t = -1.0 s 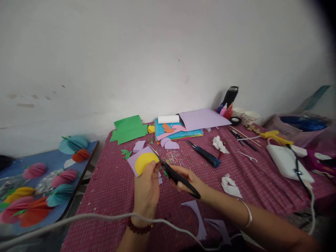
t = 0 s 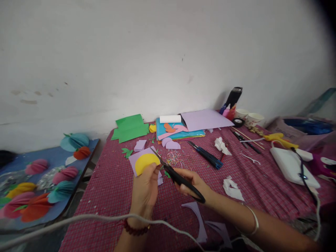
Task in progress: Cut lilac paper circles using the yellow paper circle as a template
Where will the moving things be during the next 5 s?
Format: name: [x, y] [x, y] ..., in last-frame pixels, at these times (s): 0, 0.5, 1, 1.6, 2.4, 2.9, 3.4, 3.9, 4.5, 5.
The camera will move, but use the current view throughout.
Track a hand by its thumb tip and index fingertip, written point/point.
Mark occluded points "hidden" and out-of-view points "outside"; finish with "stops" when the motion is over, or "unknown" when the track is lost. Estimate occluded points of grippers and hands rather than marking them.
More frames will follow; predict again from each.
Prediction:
black-handled scissors: [175, 175] [177, 176] [177, 178] [177, 179] [174, 183] [174, 185] [172, 187] [172, 186] [175, 187] [177, 187]
yellow paper template: [146, 163] [146, 163] [143, 165] [141, 167] [139, 173] [143, 178] [152, 185] [153, 186] [153, 190] [154, 192]
lilac paper piece: [141, 159] [142, 158] [140, 159] [140, 161] [138, 168] [143, 172] [149, 179] [149, 180] [149, 185] [150, 186]
left hand: [157, 163]/[152, 162] [157, 164]/[151, 164] [154, 166]/[149, 165] [150, 171]/[148, 166] [145, 179]/[147, 172] [148, 185]/[150, 178] [154, 192]/[157, 186] [155, 194]/[156, 187] [155, 200]/[158, 192] [155, 202]/[158, 194]
right hand: [180, 189]/[167, 172] [181, 189]/[169, 174] [181, 192]/[169, 179] [180, 192]/[169, 176] [178, 195]/[167, 183] [180, 198]/[165, 182] [178, 200]/[164, 184] [179, 200]/[165, 184] [181, 200]/[167, 186] [182, 200]/[169, 188]

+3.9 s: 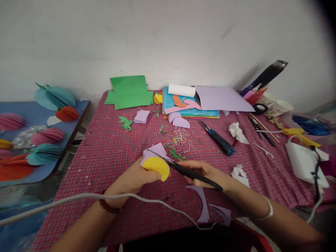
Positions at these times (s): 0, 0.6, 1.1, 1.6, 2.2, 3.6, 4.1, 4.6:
black-handled scissors: [184, 170] [187, 171] [190, 172] [195, 172] [197, 172] hidden [197, 167] [197, 161]
yellow paper template: [158, 166] [158, 170] [159, 172] [161, 176] [161, 179] [164, 186] [165, 187] [165, 185]
lilac paper piece: [154, 159] [153, 163] [154, 165] [156, 168] [157, 171] [159, 174] [160, 175] hidden
left hand: [161, 176]/[162, 167] [160, 181]/[163, 173] [160, 183]/[163, 174] [159, 187]/[164, 182] [157, 187]/[158, 179] [158, 199]/[162, 196] [159, 199]/[163, 197] [160, 196]/[165, 192]
right hand: [194, 189]/[173, 166] [196, 189]/[176, 169] [197, 188]/[178, 170] [205, 188]/[183, 169] [208, 187]/[186, 171] unknown

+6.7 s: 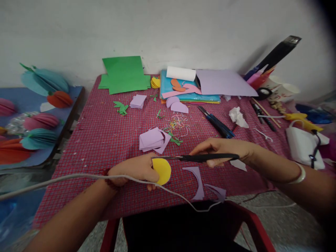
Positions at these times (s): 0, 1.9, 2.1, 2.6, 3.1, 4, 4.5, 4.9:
black-handled scissors: [196, 157] hidden [189, 145] stops
yellow paper template: [162, 170] hidden hidden [158, 157] [160, 149] [163, 138] [162, 147] [168, 168]
lilac paper piece: hidden [154, 135] [158, 142] [156, 149] [157, 153] [157, 135] [157, 138] [145, 133]
left hand: [156, 183]/[162, 186] [158, 147]/[154, 122] [158, 149]/[160, 130] [156, 133]/[167, 143] [153, 134]/[163, 144] [159, 140]/[157, 134] [163, 143]/[160, 143] [153, 136]/[147, 134]
right hand: [208, 168]/[188, 160] [182, 144]/[170, 136] [174, 143]/[165, 134] [167, 154]/[162, 146] [160, 158]/[159, 149] [165, 138]/[165, 142] [163, 146]/[164, 150] [166, 146]/[164, 145]

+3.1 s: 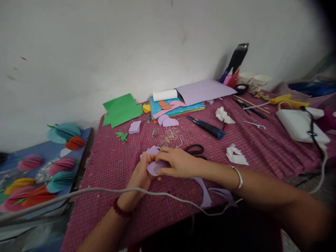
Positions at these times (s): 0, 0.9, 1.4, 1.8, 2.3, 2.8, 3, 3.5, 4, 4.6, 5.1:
yellow paper template: [157, 164] [158, 153] [158, 162] [167, 179] [168, 177] [168, 176] [174, 139] [188, 119] [178, 135] [178, 138] [178, 147]
lilac paper piece: [156, 168] [153, 151] [154, 154] [143, 152] [147, 149] [139, 140] [153, 124] [173, 124] stops
lilac paper piece: [150, 156] [150, 156] [150, 156] [150, 156] [150, 156] [150, 156] [150, 156] [150, 156] [151, 157] [143, 152] [167, 138]
left hand: [147, 152]/[160, 159] [153, 156]/[152, 151] [157, 158]/[157, 158] [148, 154]/[144, 153] [151, 155]/[146, 152] [137, 144]/[134, 147] [152, 129]/[149, 131] [153, 141]/[151, 141] [147, 159]/[150, 154] [138, 153]/[136, 156] [168, 145]/[160, 145]
right hand: [159, 172]/[157, 164] [160, 153]/[161, 156] [160, 160]/[160, 164] [161, 160]/[160, 159] unknown

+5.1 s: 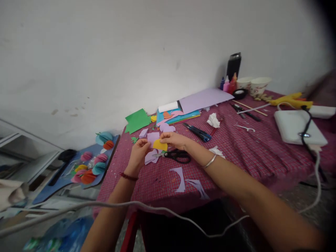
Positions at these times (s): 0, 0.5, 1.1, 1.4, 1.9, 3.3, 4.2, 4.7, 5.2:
yellow paper template: [160, 145] [163, 137] [155, 156] [156, 161] [159, 161] [159, 163] [152, 148] [150, 151] [138, 155]
lilac paper piece: [153, 139] [158, 136] [152, 151] [153, 158] [156, 159] [158, 160] [153, 145] [151, 148] [137, 152]
left hand: [153, 143]/[149, 144] [160, 140]/[157, 138] [154, 158]/[154, 157] [152, 161]/[151, 164] [155, 165]/[155, 164] [155, 170]/[156, 166] [140, 148]/[145, 155] [152, 153]/[152, 153] [141, 156]/[140, 154]
right hand: [159, 143]/[161, 142] [163, 133]/[167, 134] [158, 152]/[158, 154] [158, 158]/[154, 155] [164, 160]/[164, 159] [167, 160]/[168, 160] [157, 155]/[161, 155] [155, 158]/[158, 158] [176, 156]/[174, 152]

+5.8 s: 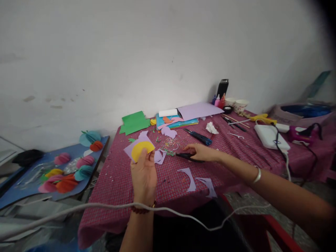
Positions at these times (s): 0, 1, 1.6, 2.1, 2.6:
black-handled scissors: [181, 154] [193, 175] [194, 174] stops
yellow paper template: [142, 150] [161, 152] [164, 150] stops
lilac paper piece: [138, 147] [157, 149] [160, 147] stops
left hand: [146, 149]/[141, 150] [165, 148]/[163, 150] [169, 148]/[165, 149] [172, 148]/[167, 150] [172, 149]/[167, 148]
right hand: [188, 160]/[183, 152] [194, 192]/[181, 166] [191, 190]/[181, 164] [192, 187]/[181, 164] [193, 187]/[182, 164]

